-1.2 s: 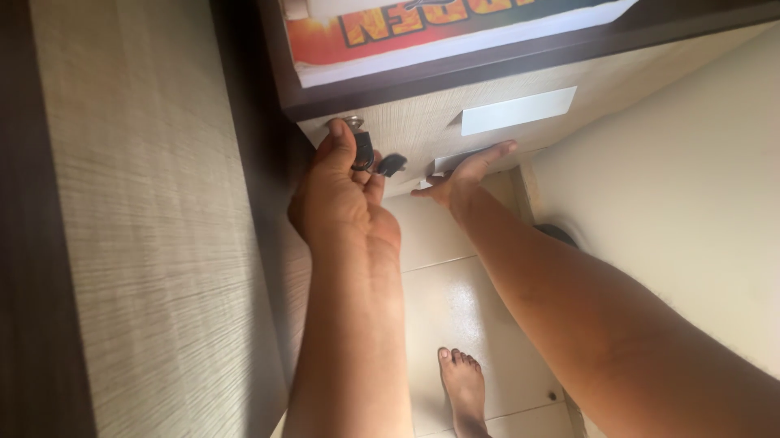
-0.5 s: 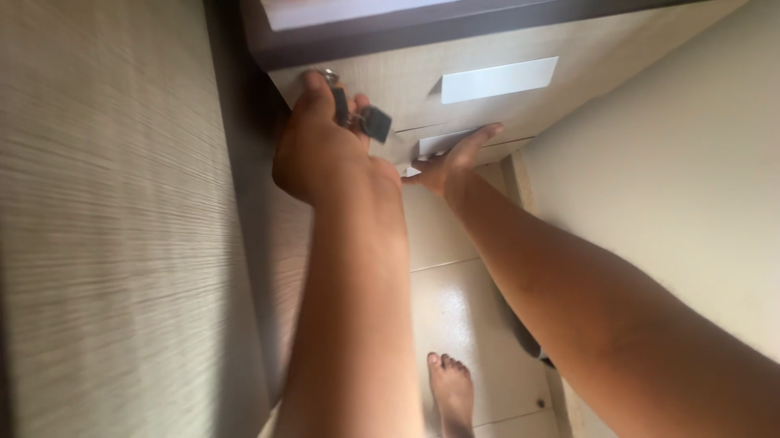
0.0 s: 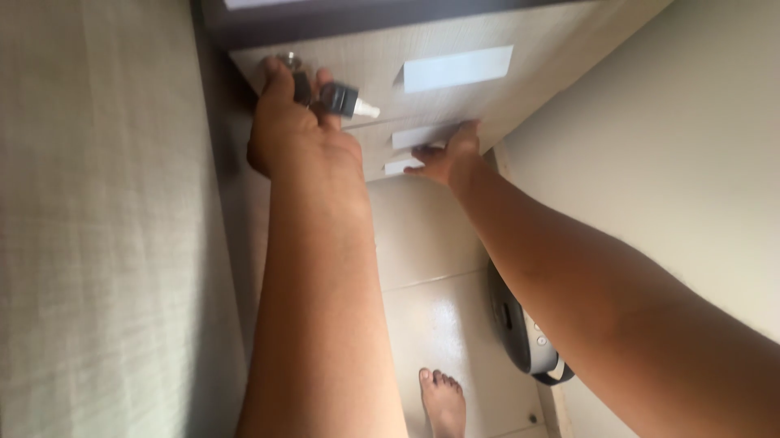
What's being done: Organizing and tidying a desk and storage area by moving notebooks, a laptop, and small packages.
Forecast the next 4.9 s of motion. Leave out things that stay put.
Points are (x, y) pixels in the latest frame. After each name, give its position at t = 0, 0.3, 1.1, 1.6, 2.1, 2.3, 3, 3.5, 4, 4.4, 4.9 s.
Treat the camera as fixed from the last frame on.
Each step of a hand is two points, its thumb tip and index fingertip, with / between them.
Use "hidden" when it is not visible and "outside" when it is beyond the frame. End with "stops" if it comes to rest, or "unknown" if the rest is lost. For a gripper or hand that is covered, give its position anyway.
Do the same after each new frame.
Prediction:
bunch of black-headed keys: (322, 95) (324, 115) (305, 90) stops
light wood drawer with lock and silver handle: (457, 69) (457, 69) (457, 69) (457, 69) (457, 69) (457, 69) (457, 69) (457, 69) (457, 69) (476, 110) (465, 83)
light wood drawer with silver handle: (424, 136) (466, 190) (466, 190) (466, 190) (466, 190) (466, 190) (466, 190) (466, 190) (455, 219) (450, 156) (430, 124)
small wooden drawer cabinet with dark top: (433, 51) (433, 51) (433, 51) (433, 51) (474, 52) (466, 49) (472, 62) (465, 73) (472, 54) (468, 35) (450, 49)
left hand: (265, 56)/(289, 67) (259, 83)/(288, 94) (227, 62)/(245, 82) (245, 25)/outside outside outside (232, 27)/outside (331, 100)/outside (318, 91)/outside (345, 123)/outside (318, 87)/outside
right hand: (479, 118)/(448, 137) (509, 127)/(488, 131) outside/(722, 33) outside outside outside outside (724, 37)/(700, 12) (457, 202)/(441, 220) (423, 178)/(415, 171) (496, 94)/(436, 125)

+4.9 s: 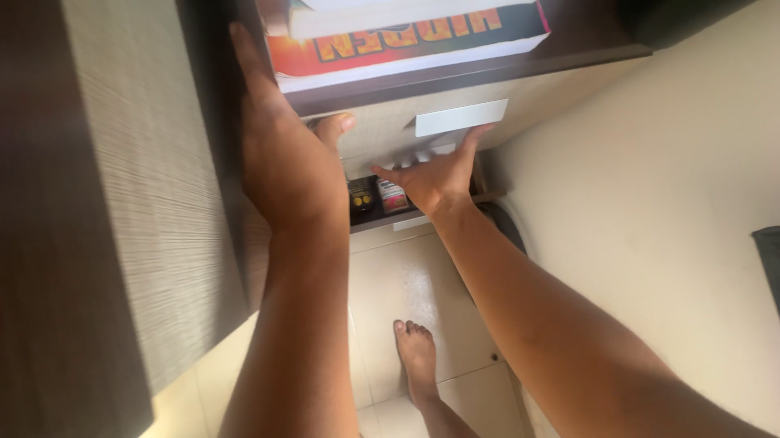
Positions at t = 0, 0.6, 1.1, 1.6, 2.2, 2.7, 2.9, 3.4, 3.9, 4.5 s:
bunch of black-headed keys: (374, 172) (374, 172) (374, 172) (374, 172) (344, 152) (313, 130) (318, 134) (338, 170) (344, 162) (334, 153)
light wood drawer with silver handle: (433, 155) (421, 150) (419, 144) (410, 136) (415, 135) (412, 136) (411, 137) (413, 140) (415, 140) (421, 148)
small wooden drawer cabinet with dark top: (451, 95) (444, 83) (447, 76) (447, 69) (452, 81) stops
left hand: (341, 127)/(230, 32) (333, 119)/(212, 16) (338, 117)/(219, 19) (338, 117)/(227, 22) (323, 143)/(335, 146) (321, 124)/(334, 132) (320, 127)/(327, 140) (326, 141)/(327, 146) (319, 134)/(338, 138) (326, 148)/(323, 158)
right hand: (484, 123)/(429, 141) (515, 106)/(452, 112) (519, 106)/(448, 104) (517, 105)/(441, 90) (519, 106)/(439, 100) (516, 103)/(439, 95) (514, 102)/(439, 97) (514, 100)/(442, 103) (516, 98)/(444, 99) (520, 115)/(452, 124)

